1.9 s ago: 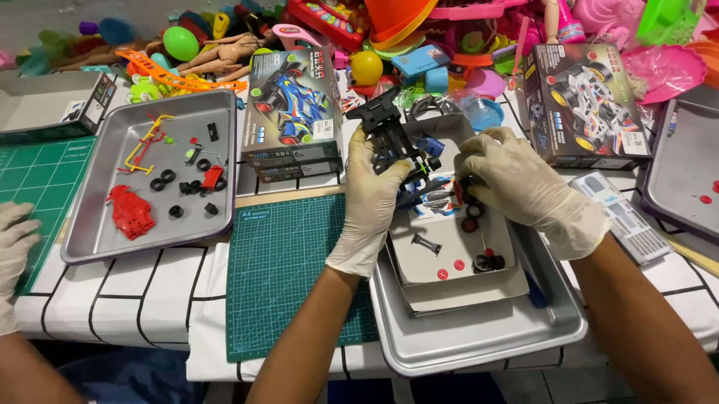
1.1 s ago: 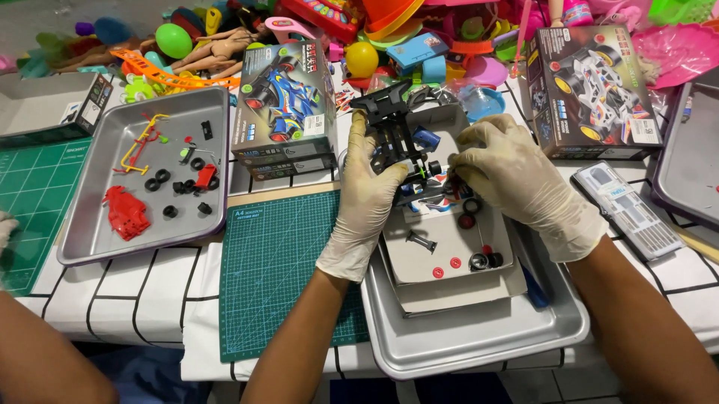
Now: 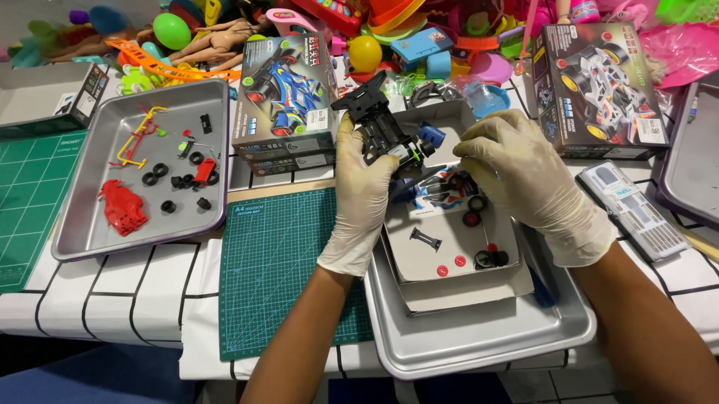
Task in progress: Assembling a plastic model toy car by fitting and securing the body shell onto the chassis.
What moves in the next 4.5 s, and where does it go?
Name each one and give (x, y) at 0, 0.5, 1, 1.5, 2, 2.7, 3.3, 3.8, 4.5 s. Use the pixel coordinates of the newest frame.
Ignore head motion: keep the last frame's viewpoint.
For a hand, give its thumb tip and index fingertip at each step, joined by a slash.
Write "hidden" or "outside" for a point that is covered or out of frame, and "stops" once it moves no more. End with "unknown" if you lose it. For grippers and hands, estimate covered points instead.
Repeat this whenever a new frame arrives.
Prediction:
black toy car chassis: (381, 128) (372, 121) (377, 118) (358, 113) (362, 112) (340, 111) (359, 112) (362, 113) (373, 116)
blue toy car body shell: (416, 186) (405, 185) (410, 189) (423, 182) (447, 151) (464, 157) (432, 156) (431, 159) (436, 146)
left hand: (393, 165)/(351, 120) (381, 156)/(341, 118) (390, 150)/(340, 97) (367, 143)/(317, 104) (372, 143)/(327, 114) (362, 136)/(316, 117) (369, 150)/(332, 118) (377, 152)/(338, 120) (391, 143)/(351, 106)
right hand: (463, 159)/(457, 152) (449, 180)/(439, 174) (438, 219)/(432, 197) (453, 191)/(457, 187) (491, 147)/(478, 129) (517, 162)/(511, 155) (483, 171)/(472, 165) (453, 200)/(457, 162) (463, 170)/(470, 156)

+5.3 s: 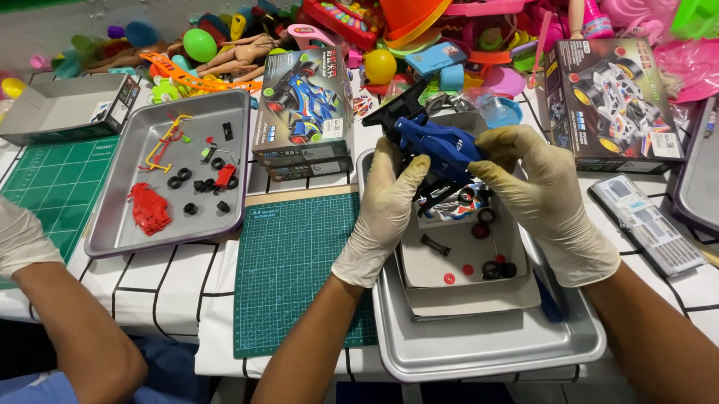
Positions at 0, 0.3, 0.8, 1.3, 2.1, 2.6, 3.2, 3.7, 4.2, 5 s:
black toy car chassis: (413, 137) (413, 138) (415, 141) (422, 143) (424, 149) (428, 153) stops
left hand: (425, 154)/(412, 120) (425, 148)/(405, 119) (435, 153)/(406, 117) (447, 169)/(419, 123) (445, 160)/(426, 128) (445, 166)/(429, 134) (448, 164)/(428, 129) (444, 166)/(418, 125) (445, 161)/(419, 124) (442, 167)/(418, 129)
right hand: (469, 167)/(483, 145) (466, 167)/(480, 147) (463, 167)/(474, 146) (457, 176)/(464, 144) (453, 182)/(461, 149) (449, 197)/(461, 153) (446, 193)/(456, 152) (447, 187)/(451, 150) (448, 183)/(454, 151) (457, 175)/(463, 164)

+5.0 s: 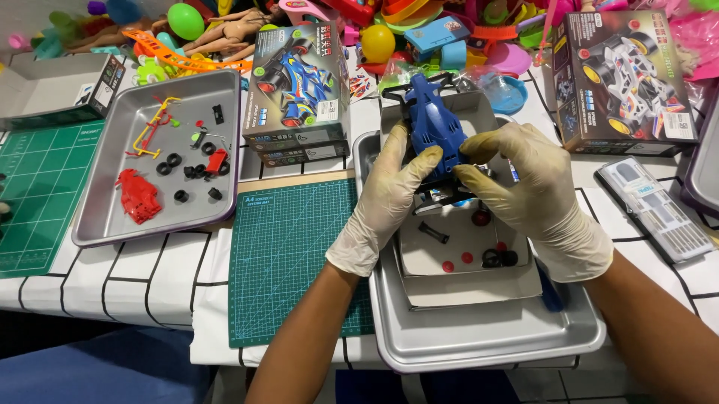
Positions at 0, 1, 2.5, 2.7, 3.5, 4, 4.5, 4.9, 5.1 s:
black toy car chassis: (429, 138) (427, 139) (417, 125) (417, 127) (425, 130) (418, 130) (423, 136) stops
blue toy car body shell: (435, 127) (433, 129) (503, 80) (452, 120) (434, 127) (425, 129) (427, 132) stops
left hand: (442, 151)/(417, 110) (446, 142)/(412, 103) (405, 144)/(383, 121) (400, 140)/(386, 123) (425, 144)/(408, 107) (422, 137)/(408, 108) (419, 139)/(393, 121) (431, 140)/(431, 116) (436, 142)/(435, 123)
right hand: (458, 160)/(465, 148) (450, 169)/(453, 151) (515, 137)/(554, 105) (472, 164)/(506, 140) (446, 173)/(474, 152) (450, 167)/(461, 151) (444, 175)/(452, 145) stops

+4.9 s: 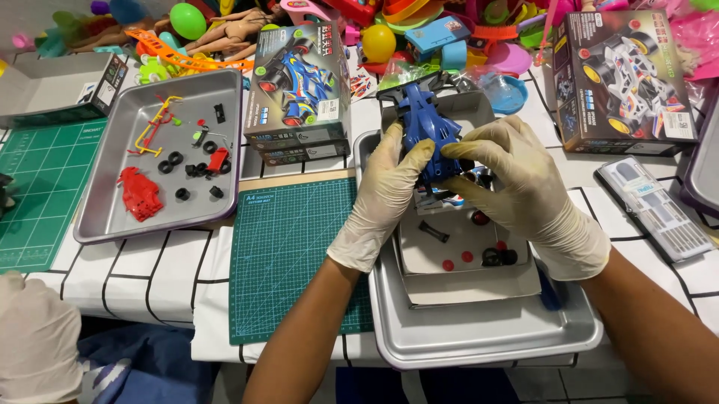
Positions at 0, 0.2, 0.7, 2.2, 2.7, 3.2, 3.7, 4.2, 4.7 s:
black toy car chassis: (425, 137) (426, 138) (411, 129) (359, 110) (353, 112) (354, 112) (354, 110) (372, 112) (389, 120)
blue toy car body shell: (429, 134) (429, 133) (412, 122) (360, 107) (354, 112) (355, 111) (354, 108) (374, 115) (392, 124)
left hand: (431, 139)/(432, 115) (436, 141)/(435, 122) (424, 135)/(417, 111) (383, 121)/(350, 104) (373, 122)/(342, 105) (378, 122)/(346, 103) (378, 121)/(351, 104) (391, 136)/(363, 108) (407, 149)/(378, 107)
right hand: (441, 176)/(449, 147) (444, 176)/(449, 148) (463, 162)/(476, 124) (449, 180)/(453, 166) (468, 215)/(469, 182) (463, 179)/(465, 163) (473, 194)/(462, 181) (483, 144)/(486, 136) (473, 151)/(478, 146)

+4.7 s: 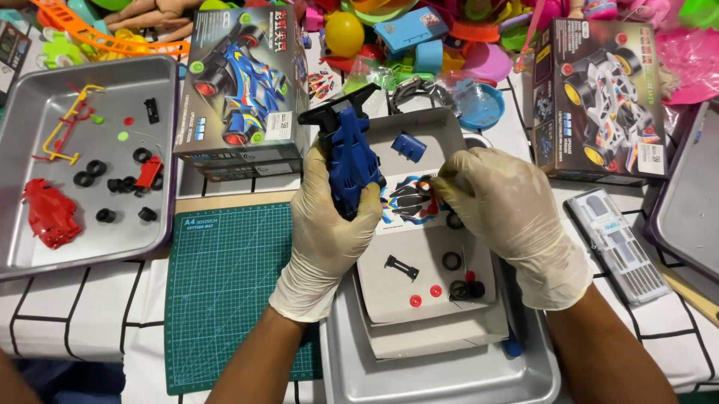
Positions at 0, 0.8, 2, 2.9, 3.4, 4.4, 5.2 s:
black toy car chassis: (348, 155) (340, 150) (342, 149) (345, 151) (347, 151) (344, 151) (317, 141)
blue toy car body shell: (352, 159) (344, 157) (344, 153) (348, 158) (349, 157) (348, 156) (320, 142)
left hand: (369, 189)/(335, 139) (361, 182)/(320, 128) (363, 183)/(321, 132) (362, 185)/(318, 129) (363, 185)/(322, 131) (364, 183)/(324, 128) (349, 158)/(312, 126)
right hand: (444, 184)/(450, 180) (455, 244)/(459, 233) (458, 283)/(457, 251) (456, 288)/(464, 283) (452, 280)/(460, 276) (458, 261)/(461, 274) (436, 198)/(433, 190)

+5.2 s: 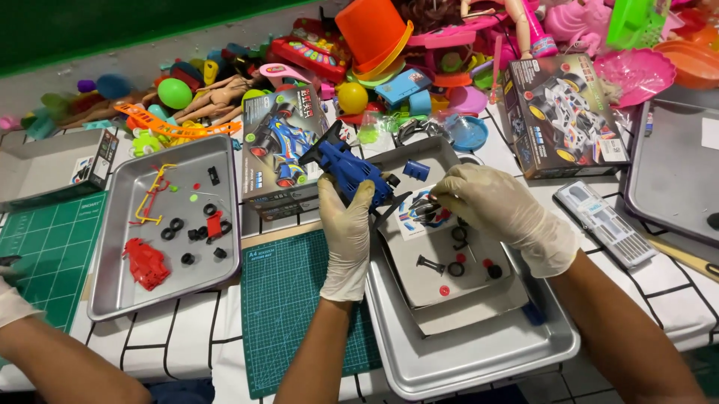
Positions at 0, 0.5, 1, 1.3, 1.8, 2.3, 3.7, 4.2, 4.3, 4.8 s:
black toy car chassis: (349, 172) (354, 171) (357, 171) (363, 177) (371, 194) (382, 197) (378, 199) (377, 197) (375, 197) (391, 182)
blue toy car body shell: (352, 172) (354, 171) (357, 171) (364, 177) (373, 191) (384, 194) (381, 196) (379, 195) (378, 194) (394, 183)
small black body clip: hidden hidden hidden (444, 201) (426, 202) hidden (439, 204) (437, 202) (435, 202) hidden
left hand: (374, 179)/(344, 162) (374, 183)/(341, 165) (374, 177)/(345, 162) (382, 183)/(348, 160) (403, 199)/(369, 175) (426, 191)/(377, 166) (417, 198)/(374, 173) (416, 193)/(372, 172) (409, 196)/(371, 174) (417, 197)/(379, 164)
right hand: (443, 201)/(440, 195) (469, 243)/(451, 242) (457, 216)/(451, 215) (441, 205)/(437, 196) (436, 201)/(433, 203) (439, 200)/(438, 202) (437, 203)/(444, 194) (433, 207)/(442, 190) (432, 207)/(443, 187) (432, 203)/(438, 171)

